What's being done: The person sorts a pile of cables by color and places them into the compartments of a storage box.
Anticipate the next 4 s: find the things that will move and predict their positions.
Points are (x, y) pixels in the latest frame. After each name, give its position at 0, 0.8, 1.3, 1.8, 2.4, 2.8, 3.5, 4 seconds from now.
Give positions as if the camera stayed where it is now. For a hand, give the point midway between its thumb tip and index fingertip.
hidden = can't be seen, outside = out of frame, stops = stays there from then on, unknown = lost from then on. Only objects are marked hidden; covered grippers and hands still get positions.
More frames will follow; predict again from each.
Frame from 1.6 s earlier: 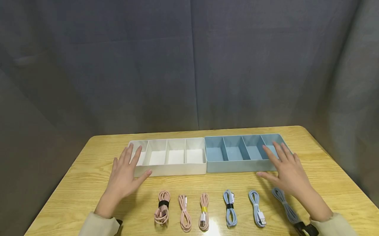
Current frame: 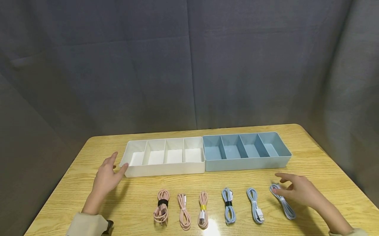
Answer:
coiled light blue cable: (284, 203) (283, 201) (281, 199) (277, 191) (272, 180) (267, 172) (255, 157) (243, 151)
right hand: (269, 179) (270, 187) (269, 185) (266, 176) (262, 166) (257, 159) (247, 147) (237, 141)

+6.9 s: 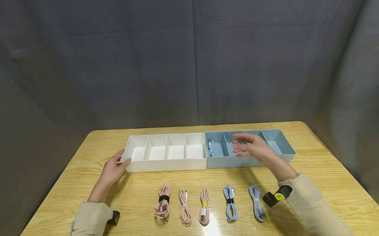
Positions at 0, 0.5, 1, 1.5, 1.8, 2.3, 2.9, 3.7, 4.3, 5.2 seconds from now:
right hand: (232, 139) (235, 141) (238, 144) (243, 147) (245, 150) (246, 157) (249, 165) (251, 174) (251, 180) (250, 184)

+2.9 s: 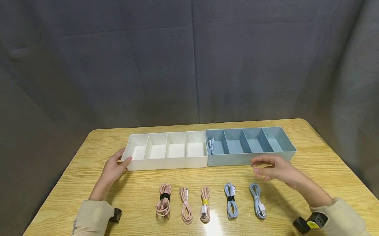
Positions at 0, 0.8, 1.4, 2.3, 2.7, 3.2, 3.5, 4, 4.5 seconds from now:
coiled light blue cable with white plug: (258, 201) (258, 201) (258, 201) (257, 201) (257, 200) (258, 197) (257, 193) (255, 185) (254, 175)
right hand: (249, 163) (252, 171) (252, 178) (251, 182) (251, 181) (252, 178) (252, 173) (252, 165) (253, 158)

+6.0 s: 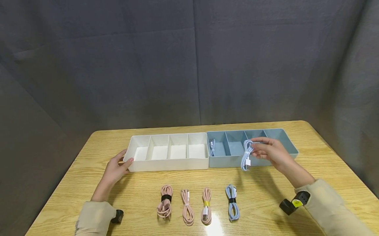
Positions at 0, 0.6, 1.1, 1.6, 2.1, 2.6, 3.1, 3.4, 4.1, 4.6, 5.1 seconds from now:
coiled light blue cable with white plug: (247, 155) (245, 145) (245, 141) (241, 142) (238, 147) stops
right hand: (247, 141) (247, 133) (248, 129) (244, 131) (245, 133) (247, 135) (245, 138) (246, 139) (247, 145) (248, 150) (247, 156)

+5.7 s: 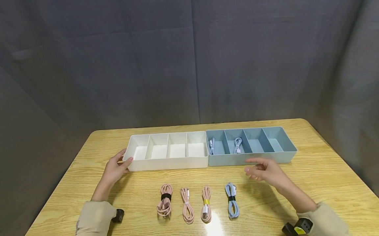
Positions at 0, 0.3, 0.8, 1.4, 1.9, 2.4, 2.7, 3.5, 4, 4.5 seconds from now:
blue cable with black strap: (232, 200) (232, 200) (232, 200) (232, 200) (231, 200) (231, 200) (232, 199) (234, 194) (239, 187) (243, 182)
right hand: (243, 163) (240, 167) (235, 171) (230, 178) (226, 182) (226, 186) (227, 184) (230, 179) (235, 174) (240, 169)

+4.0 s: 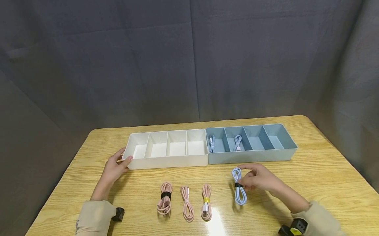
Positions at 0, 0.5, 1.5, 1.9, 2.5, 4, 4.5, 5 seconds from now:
blue cable with black strap: (239, 186) (243, 180) (250, 165) (252, 158) (255, 148) (262, 135) (254, 147) (254, 147)
right hand: (235, 172) (240, 167) (247, 152) (250, 147) (254, 139) (260, 127) stops

